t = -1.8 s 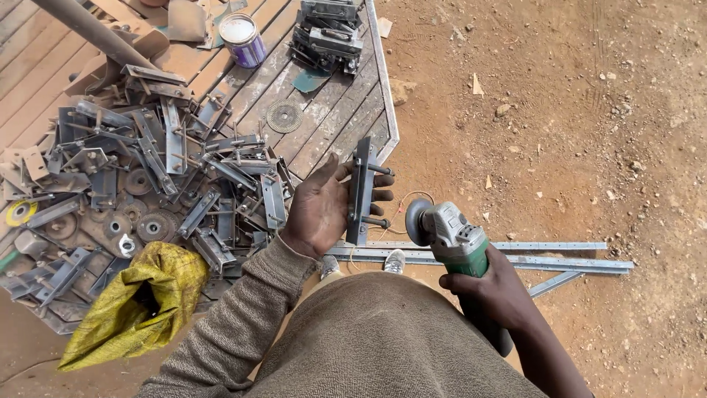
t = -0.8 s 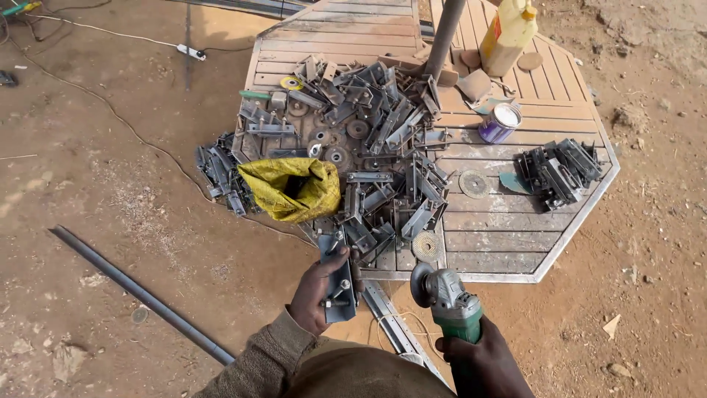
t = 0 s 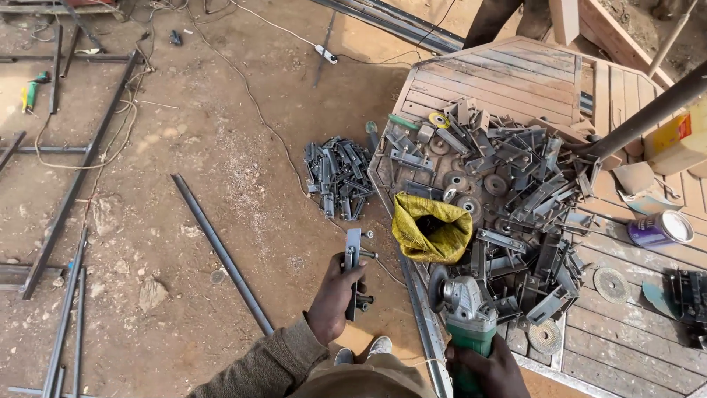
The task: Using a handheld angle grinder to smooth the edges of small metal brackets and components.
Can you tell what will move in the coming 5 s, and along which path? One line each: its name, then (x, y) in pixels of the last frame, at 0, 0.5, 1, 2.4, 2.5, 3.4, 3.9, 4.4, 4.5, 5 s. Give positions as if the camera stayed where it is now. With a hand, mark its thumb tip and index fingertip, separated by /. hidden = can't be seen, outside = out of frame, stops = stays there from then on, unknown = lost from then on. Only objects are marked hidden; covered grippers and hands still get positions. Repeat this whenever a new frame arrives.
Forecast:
green and silver angle grinder: (470, 323) (437, 265) (384, 197) (364, 126) (364, 125) (370, 133) (364, 131) (371, 196) (388, 209) (508, 332)
steel angle bracket with bolts: (353, 273) (322, 232) (308, 140) (333, 150) (332, 155) (330, 154) hidden hidden hidden hidden
left hand: (364, 262)/(359, 260) (315, 219)/(317, 220) (305, 138)/(309, 130) (329, 152)/(329, 148) (329, 153)/(328, 151) (334, 161)/(327, 161) (325, 198)/(321, 199) (325, 210)/(328, 211) (336, 208)/(338, 209) (386, 200)/(387, 201)
right hand: (453, 349)/(459, 331) (427, 286)/(431, 272) (368, 209)/(377, 206) (347, 129)/(353, 132) (349, 129)/(355, 131) (356, 140)/(361, 138) (352, 133)/(362, 134) (358, 197)/(368, 194) (374, 212)/(381, 206) (482, 336)/(483, 328)

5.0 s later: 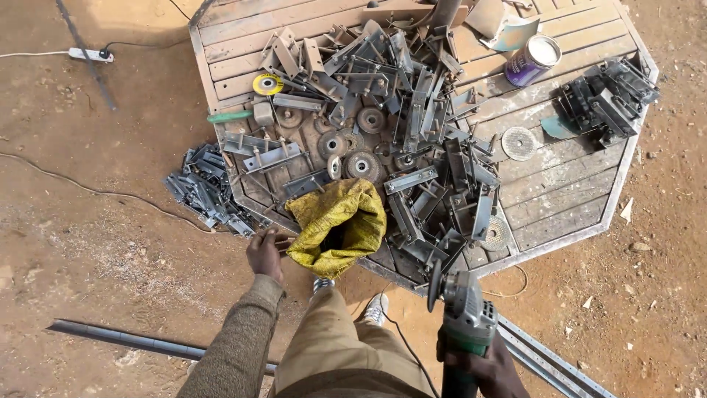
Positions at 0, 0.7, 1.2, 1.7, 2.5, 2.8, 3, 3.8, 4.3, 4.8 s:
green and silver angle grinder: (467, 329) (529, 318) (523, 318) (522, 304) (629, 390) outside outside (660, 389) (691, 389) outside
steel angle bracket with bolts: hidden hidden hidden (355, 121) (452, 206) (485, 241) (513, 260) (572, 288) (628, 248) (649, 305)
left hand: (275, 231)/(277, 230) (339, 131)/(332, 123) (336, 133)/(338, 134) (359, 139)/(354, 112) (468, 198)/(454, 174) (500, 231)/(486, 208) (526, 246)/(510, 219) (596, 277)/(586, 248) (640, 263)/(648, 221) (686, 295)/(657, 271)
right hand: (448, 361)/(444, 335) (485, 324)/(501, 312) (488, 322)/(500, 318) (486, 314)/(487, 312) outside/(581, 390) outside outside (624, 394)/(633, 386) outside/(670, 383) outside

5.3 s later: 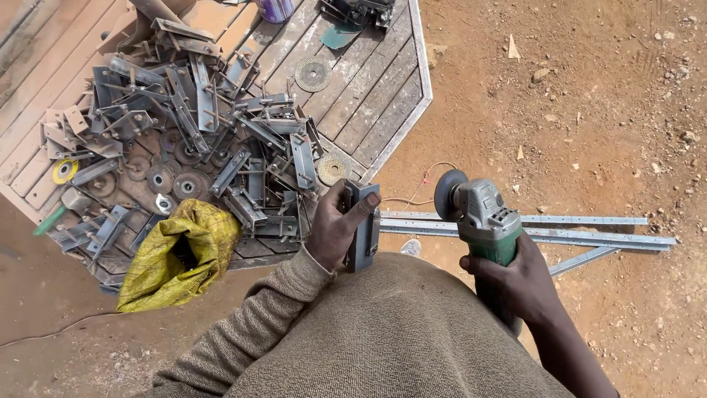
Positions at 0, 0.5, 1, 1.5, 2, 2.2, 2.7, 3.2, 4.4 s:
green and silver angle grinder: (489, 232) (472, 220) (472, 230) (495, 245) (487, 235) (475, 216) (425, 177) (420, 171) (423, 181)
steel angle bracket with bolts: (362, 226) (364, 230) (356, 186) (338, 126) (374, 141) (375, 134) (372, 133) (373, 135) (372, 129)
left hand: (377, 197)/(367, 197) (366, 217)/(351, 200) (351, 199)/(349, 184) (330, 132)/(332, 125) (381, 160)/(389, 156) (384, 156)/(393, 148) (377, 163)/(384, 150) (380, 158)/(382, 153) (382, 149)/(380, 152)
right hand: (463, 264)/(486, 239) (449, 256)/(472, 229) (447, 262)/(472, 238) (466, 271)/(490, 252) (466, 247)/(478, 241) (455, 223)/(468, 223) (408, 182)/(425, 179) (403, 178)/(415, 175) (410, 191)/(421, 189)

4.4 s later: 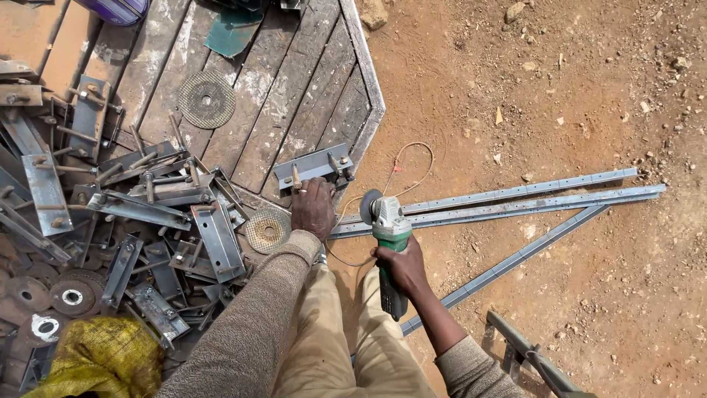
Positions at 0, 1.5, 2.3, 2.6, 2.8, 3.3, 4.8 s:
green and silver angle grinder: (391, 234) outside outside outside outside outside (407, 205)
steel angle bracket with bolts: (313, 167) (310, 337) (341, 365) (335, 347) (326, 317) (318, 252) (342, 181)
left hand: (331, 193)/(329, 196) (308, 361)/(321, 362) (336, 380)/(344, 358) (332, 353)/(344, 327) (326, 322)/(336, 300) (335, 228)/(329, 228) (351, 154)/(345, 158)
right hand: (375, 257)/(390, 243) outside outside outside outside outside (392, 218)/(403, 209)

